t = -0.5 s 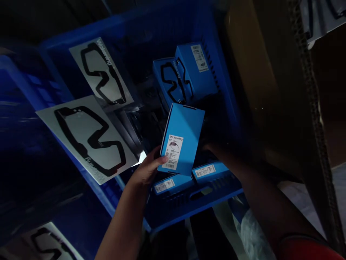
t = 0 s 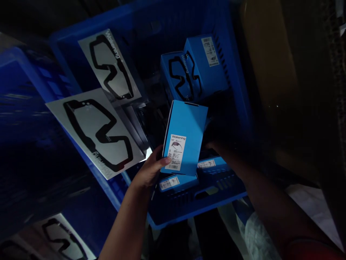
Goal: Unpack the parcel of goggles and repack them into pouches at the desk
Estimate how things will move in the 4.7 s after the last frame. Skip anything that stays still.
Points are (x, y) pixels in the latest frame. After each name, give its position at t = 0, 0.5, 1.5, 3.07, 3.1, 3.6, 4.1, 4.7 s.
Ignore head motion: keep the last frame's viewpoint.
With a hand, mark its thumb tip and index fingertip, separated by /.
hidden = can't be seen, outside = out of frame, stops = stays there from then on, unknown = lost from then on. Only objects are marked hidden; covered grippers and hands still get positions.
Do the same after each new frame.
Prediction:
blue goggles box: (184, 138) (188, 147) (175, 172) (180, 171) (180, 171) (180, 171) (180, 171) hidden
blue goggles box: hidden (210, 153) (216, 162) (222, 176) stops
blue goggles box: hidden hidden (192, 126) (199, 125) (201, 126) (208, 184) (181, 221) (177, 193)
left hand: (172, 157)/(171, 146) (174, 172)/(171, 153) (196, 185)/(195, 171) (203, 131)/(192, 123) (203, 133)/(192, 124) (193, 201)/(177, 168) (169, 242)/(176, 239) (174, 229)/(181, 218)

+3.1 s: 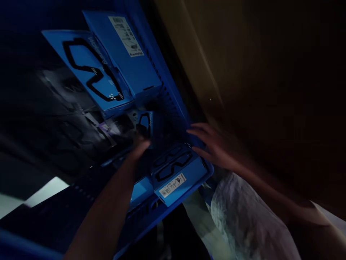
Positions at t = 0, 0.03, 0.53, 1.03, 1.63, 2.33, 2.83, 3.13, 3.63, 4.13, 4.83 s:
blue goggles box: (149, 128) (150, 129) (135, 209) (129, 252) (123, 219) (135, 209) (129, 215) (124, 220) stops
blue goggles box: (92, 72) (92, 72) (92, 72) (92, 72) (92, 72) (92, 72) (92, 72) (92, 72) (83, 68) (66, 77) (115, 168)
left hand: (153, 135)/(140, 127) (153, 137)/(139, 128) (119, 238)/(64, 215) outside outside/(127, 250) (118, 226)/(114, 215) (101, 234)/(104, 220) outside outside outside outside
right hand: (193, 149)/(184, 132) (194, 146)/(186, 130) (193, 151)/(185, 135) (147, 225)/(134, 195) (139, 259)/(127, 220) (116, 138)/(111, 116) (102, 93)/(111, 63) (82, 99)/(94, 71) (66, 104)/(62, 87) (78, 119)/(92, 75) (147, 167)/(115, 160)

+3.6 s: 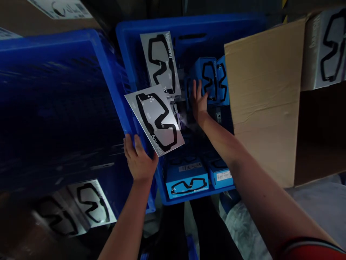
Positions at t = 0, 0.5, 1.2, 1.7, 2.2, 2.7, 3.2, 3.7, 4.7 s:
blue goggles box: (206, 81) (202, 86) (197, 144) (187, 146) (187, 146) hidden hidden hidden hidden
blue goggles box: hidden hidden (194, 91) (194, 91) (194, 90) (203, 147) (180, 153) (183, 154) (183, 154)
blue goggles box: (223, 80) (223, 80) (223, 80) (223, 80) (223, 80) (223, 80) (223, 80) (220, 93) (215, 117)
left hand: (156, 148)/(133, 136) (128, 143)/(137, 147) (132, 140)/(133, 146) (135, 140)/(133, 147) stops
right hand: (189, 98)/(189, 88) (194, 109)/(214, 87) (211, 152)/(194, 140) (190, 128)/(189, 121) (186, 111)/(200, 98) (215, 163)/(204, 147) (193, 161)/(184, 148) unknown

